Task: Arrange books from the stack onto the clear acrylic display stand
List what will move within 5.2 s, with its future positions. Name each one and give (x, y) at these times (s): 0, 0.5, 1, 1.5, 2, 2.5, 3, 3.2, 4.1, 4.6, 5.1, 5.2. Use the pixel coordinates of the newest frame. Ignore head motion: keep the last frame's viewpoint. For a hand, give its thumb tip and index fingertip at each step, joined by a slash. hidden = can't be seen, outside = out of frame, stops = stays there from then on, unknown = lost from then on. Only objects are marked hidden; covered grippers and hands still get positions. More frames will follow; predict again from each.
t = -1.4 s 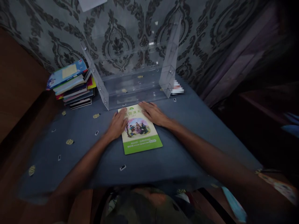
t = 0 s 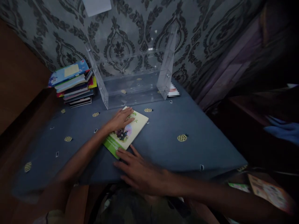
left hand: (133, 119)/(134, 112) (139, 131)/(138, 122) (139, 127)/(137, 126) (141, 130)/(138, 125) (132, 116)/(132, 110) (137, 120)/(140, 115) (140, 124)/(144, 119) (140, 124)/(143, 119) (125, 115)/(127, 110) stops
right hand: (122, 177)/(113, 165) (141, 123)/(138, 129) (152, 108)/(147, 111) (149, 112)/(145, 116) (147, 116)/(146, 121) (147, 116)/(146, 122) (147, 118)/(146, 122) (146, 121)/(146, 125) (132, 113)/(128, 109) (132, 126)/(127, 118) (128, 156)/(117, 148) (120, 164)/(110, 155)

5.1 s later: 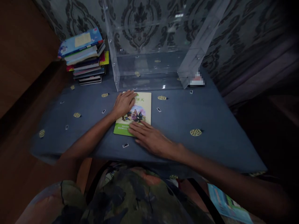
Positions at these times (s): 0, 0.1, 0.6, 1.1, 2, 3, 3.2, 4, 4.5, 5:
cream and green illustrated paperback book: (134, 113) (134, 113) (134, 113) (134, 113) (134, 114) (128, 118) (129, 118) (128, 118) (130, 118) (128, 113)
left hand: (134, 100)/(137, 95) (133, 99)/(137, 95) (133, 100)/(137, 95) (133, 99)/(136, 94) (137, 102)/(142, 96) (152, 118)/(149, 104) (151, 117)/(150, 106) (136, 105)/(135, 98) (122, 98)/(119, 99) (113, 91)/(114, 90)
right hand: (134, 140)/(125, 131) (125, 145)/(117, 136) (123, 154)/(115, 142) (144, 143)/(130, 140) (147, 106)/(141, 101) (158, 97)/(150, 97) (159, 97)/(151, 97) (151, 109)/(150, 111) (142, 100)/(137, 100) (139, 95)/(134, 96)

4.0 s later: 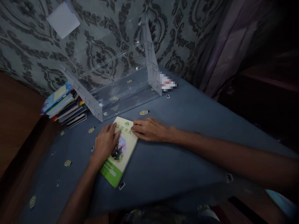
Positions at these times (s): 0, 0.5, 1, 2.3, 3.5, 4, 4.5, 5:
cream and green illustrated paperback book: (117, 149) (121, 146) (119, 140) (116, 138) (118, 138) (113, 138) stops
left hand: (120, 131)/(117, 125) (105, 130)/(104, 130) (97, 124)/(98, 123) (98, 129)/(102, 127) (100, 129)/(104, 125) unknown
right hand: (133, 132)/(134, 133) (125, 124)/(121, 126) (121, 119)/(118, 121) (110, 131)/(106, 130) (118, 125)/(115, 120) (118, 125)/(115, 120) (120, 125)/(116, 123) (124, 141)/(118, 141)

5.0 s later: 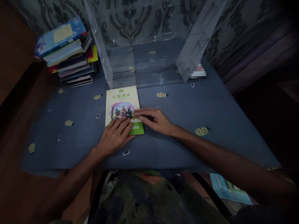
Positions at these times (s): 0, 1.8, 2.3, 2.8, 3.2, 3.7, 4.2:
cream and green illustrated paperback book: (124, 111) (124, 111) (124, 109) (145, 106) (126, 109) (125, 113) (126, 110)
left hand: (134, 134)/(133, 124) (112, 99)/(108, 90) (118, 98)/(116, 96) (122, 108)/(129, 106) (112, 116)/(113, 113) (107, 120)/(114, 118) (111, 120)/(118, 114)
right hand: (139, 117)/(132, 115) (137, 127)/(131, 123) (138, 126)/(132, 125) (147, 111)/(139, 107) (144, 113)/(133, 112) (143, 111)/(136, 115) (144, 103)/(137, 103)

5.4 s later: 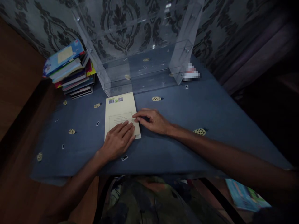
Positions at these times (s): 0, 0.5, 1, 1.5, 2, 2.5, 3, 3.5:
left hand: (133, 135)/(135, 128) (134, 136)/(135, 128) (132, 110)/(136, 105) (131, 101)/(135, 95) (115, 108)/(118, 100) (114, 109)/(116, 101) (117, 113)/(117, 104) (124, 129)/(123, 116)
right hand: (137, 118)/(131, 118) (138, 124)/(132, 125) (141, 128)/(133, 129) (140, 127)/(134, 128) (127, 112)/(122, 106) (127, 111)/(125, 100) (129, 137)/(124, 119) (130, 139)/(124, 121)

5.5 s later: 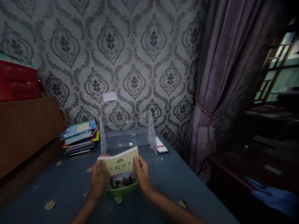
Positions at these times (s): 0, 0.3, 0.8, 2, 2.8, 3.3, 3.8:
cream and green illustrated paperback book: (121, 174) (120, 174) (120, 176) (133, 98) (138, 101) (140, 105) (140, 106)
left hand: (101, 158)/(112, 162) (99, 157)/(109, 160) (110, 178)/(114, 175) unknown
right hand: (134, 156)/(129, 162) (131, 151)/(127, 158) (132, 166)/(127, 165) (141, 94)/(138, 92) (145, 94)/(145, 96) (146, 98)/(147, 102) (148, 98)/(148, 107)

